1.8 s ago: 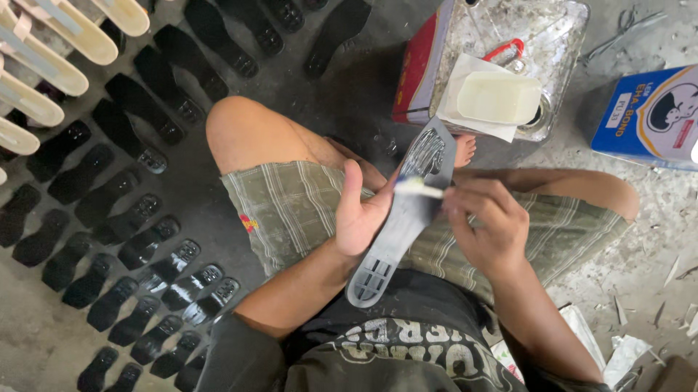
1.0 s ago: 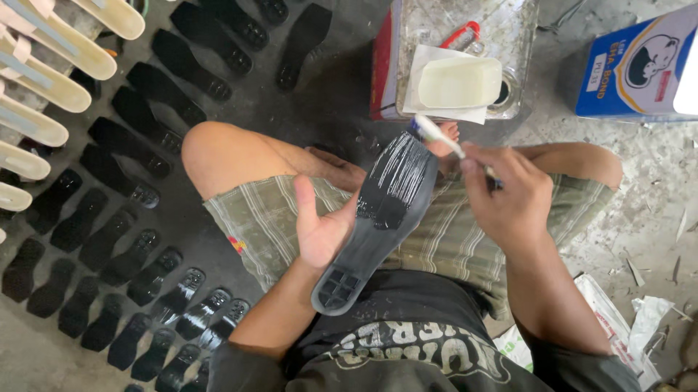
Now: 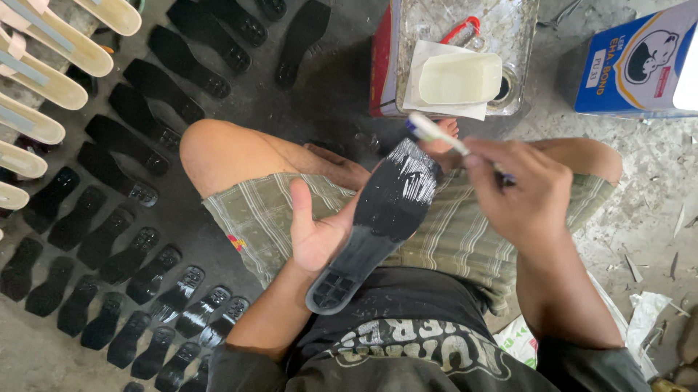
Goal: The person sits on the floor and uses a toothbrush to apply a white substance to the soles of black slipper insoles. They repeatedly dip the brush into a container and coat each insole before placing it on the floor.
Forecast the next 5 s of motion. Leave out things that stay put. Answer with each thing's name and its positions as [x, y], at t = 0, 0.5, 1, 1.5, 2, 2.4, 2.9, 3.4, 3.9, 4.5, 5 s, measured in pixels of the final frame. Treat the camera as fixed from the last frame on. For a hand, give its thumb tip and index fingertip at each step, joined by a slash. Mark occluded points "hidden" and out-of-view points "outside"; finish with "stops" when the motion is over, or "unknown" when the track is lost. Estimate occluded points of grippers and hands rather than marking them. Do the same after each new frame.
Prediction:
black slipper sole: [376, 224] [360, 205] [374, 198] [386, 174] [393, 180] [372, 162] [384, 175] [357, 164] [363, 177] [365, 112] [387, 108]
white and blue toothbrush: [460, 147] [458, 151] [519, 95] [436, 162] [431, 165] [409, 221] [409, 220] [410, 232] [446, 193] [491, 146] [424, 161]
left hand: [289, 181]/[395, 177] [291, 178]/[363, 160] [307, 179]/[373, 168] [288, 175]/[390, 141] [302, 186]/[398, 152] [281, 193]/[374, 131] [275, 188]/[381, 157] [257, 176]/[357, 142] [296, 174]/[356, 160] [284, 140]/[356, 101] [297, 163]/[372, 107]
right hand: [477, 158]/[476, 148] [473, 154]/[477, 156] [521, 101]/[525, 100] [444, 177]/[447, 169] [443, 170]/[448, 165] [418, 220]/[421, 214] [424, 214]/[432, 212] [435, 220]/[434, 216] [476, 77]/[481, 76] [497, 154]/[497, 136] [431, 169]/[430, 160]

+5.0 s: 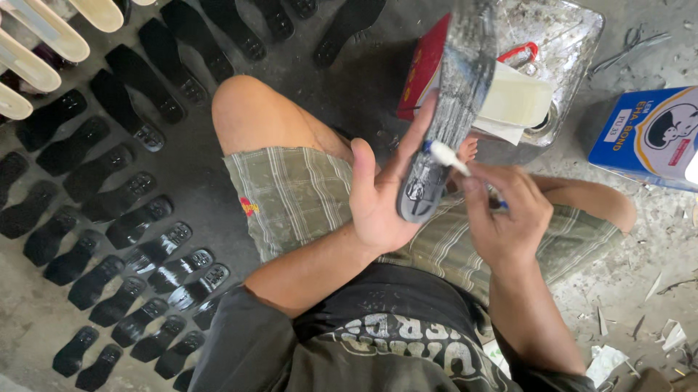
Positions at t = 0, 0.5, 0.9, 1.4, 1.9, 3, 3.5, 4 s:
black slipper sole: [453, 109] [478, 120] [487, 136] [463, 136] [448, 139] [262, 99] [267, 67] hidden
white and blue toothbrush: [466, 171] [478, 186] [469, 199] [468, 200] [481, 216] [646, 220] [647, 221] [560, 134]
left hand: [348, 141]/[435, 105] [356, 142]/[454, 119] [373, 128]/[470, 127] [334, 136]/[443, 115] [320, 150]/[431, 115] [277, 93]/[263, 95] [283, 63]/[264, 50] [296, 44]/[282, 17]
right hand: [470, 181]/[473, 172] [482, 191]/[491, 186] [475, 200]/[481, 197] [480, 205]/[484, 199] [482, 220]/[491, 213] [616, 212]/[611, 213] [626, 190]/[639, 199] [580, 155]/[587, 146]

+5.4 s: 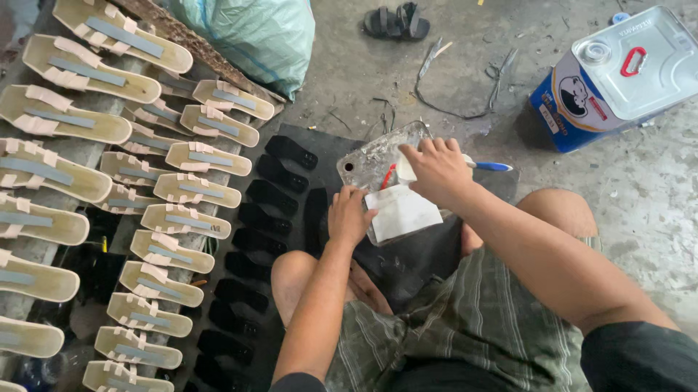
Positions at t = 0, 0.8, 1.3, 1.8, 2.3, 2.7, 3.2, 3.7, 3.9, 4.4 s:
white and blue toothbrush: [480, 166] [502, 176] [492, 177] [468, 182] [426, 197] [426, 197] [426, 197] [426, 197] [441, 185] [443, 159]
translucent plastic glue tub: [420, 166] [444, 174] [447, 182] [423, 194] [399, 214] hidden hidden hidden hidden hidden
white paper sheet: [402, 211] [402, 211] [405, 217] [295, 199] [341, 171] [400, 201] [405, 210] [409, 210] [414, 209] [415, 183]
red metal glue tin: [386, 180] [386, 180] [386, 180] [386, 180] [386, 180] [386, 180] [386, 180] [386, 180] [403, 179] [403, 162]
left hand: [376, 216]/[367, 196] [377, 208]/[366, 192] [376, 211]/[371, 209] [277, 222]/[273, 221] [358, 216]/[354, 212] [385, 240]/[382, 235] [385, 243]/[377, 236] [366, 219]/[363, 220] [373, 224]/[368, 221] [354, 214]/[344, 203]
right hand: [411, 191]/[401, 148] [435, 195]/[430, 152] [433, 193]/[424, 158] [417, 213]/[397, 180] [418, 186]/[422, 160] [435, 177]/[436, 159] [423, 175]/[413, 160] [445, 148]/[452, 161] [433, 187]/[434, 183] [433, 175]/[439, 173]

